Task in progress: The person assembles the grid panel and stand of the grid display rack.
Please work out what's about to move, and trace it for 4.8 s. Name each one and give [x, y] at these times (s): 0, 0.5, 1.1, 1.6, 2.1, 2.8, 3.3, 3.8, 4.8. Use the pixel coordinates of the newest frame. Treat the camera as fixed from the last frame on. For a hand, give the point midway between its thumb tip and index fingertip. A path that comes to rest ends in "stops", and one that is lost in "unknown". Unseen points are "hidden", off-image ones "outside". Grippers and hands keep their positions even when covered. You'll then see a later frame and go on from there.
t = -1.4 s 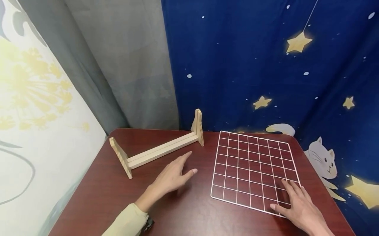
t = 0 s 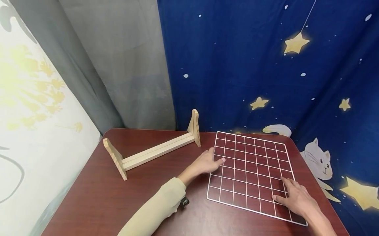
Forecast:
white wire grid panel: [252, 170] [252, 170] [252, 171] [252, 170] [253, 171] [255, 171] [257, 168] [257, 165] [259, 159]
left hand: [215, 153] [215, 147] [213, 150] [216, 153] [216, 155] [215, 156] [214, 154] [212, 149] [211, 143]
right hand: [275, 188] [273, 188] [273, 187] [278, 181] [287, 175] [292, 177] [298, 174] [299, 171] [305, 168]

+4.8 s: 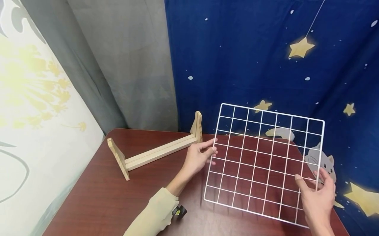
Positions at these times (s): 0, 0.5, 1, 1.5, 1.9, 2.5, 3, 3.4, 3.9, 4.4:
white wire grid panel: [262, 162] [262, 160] [261, 158] [264, 158] [266, 158] [265, 156] [268, 158] [269, 159] [271, 157] [272, 156]
left hand: [214, 145] [212, 142] [207, 137] [206, 138] [206, 140] [208, 139] [210, 141] [210, 143] [212, 144] [215, 144]
right hand: [308, 172] [308, 173] [312, 175] [318, 175] [320, 175] [317, 172] [271, 164] [263, 160] [259, 158] [256, 156]

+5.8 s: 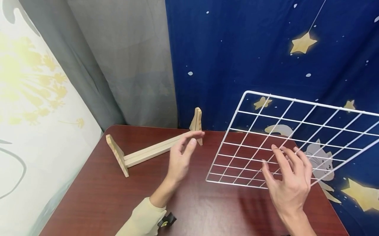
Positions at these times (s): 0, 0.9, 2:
left hand: [195, 136] [111, 132] [116, 137]

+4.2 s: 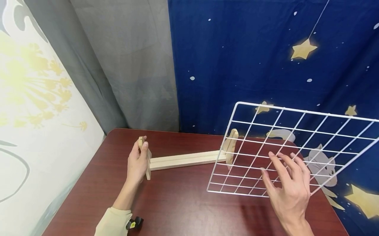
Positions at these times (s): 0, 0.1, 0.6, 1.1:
wooden rack stand: [187, 160] [189, 161] [199, 165] [207, 169]
left hand: [142, 139] [145, 139] [157, 143] [167, 146]

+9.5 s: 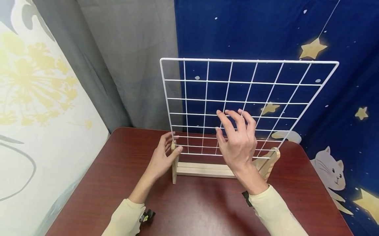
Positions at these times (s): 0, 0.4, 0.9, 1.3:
left hand: [174, 140] [171, 119] stops

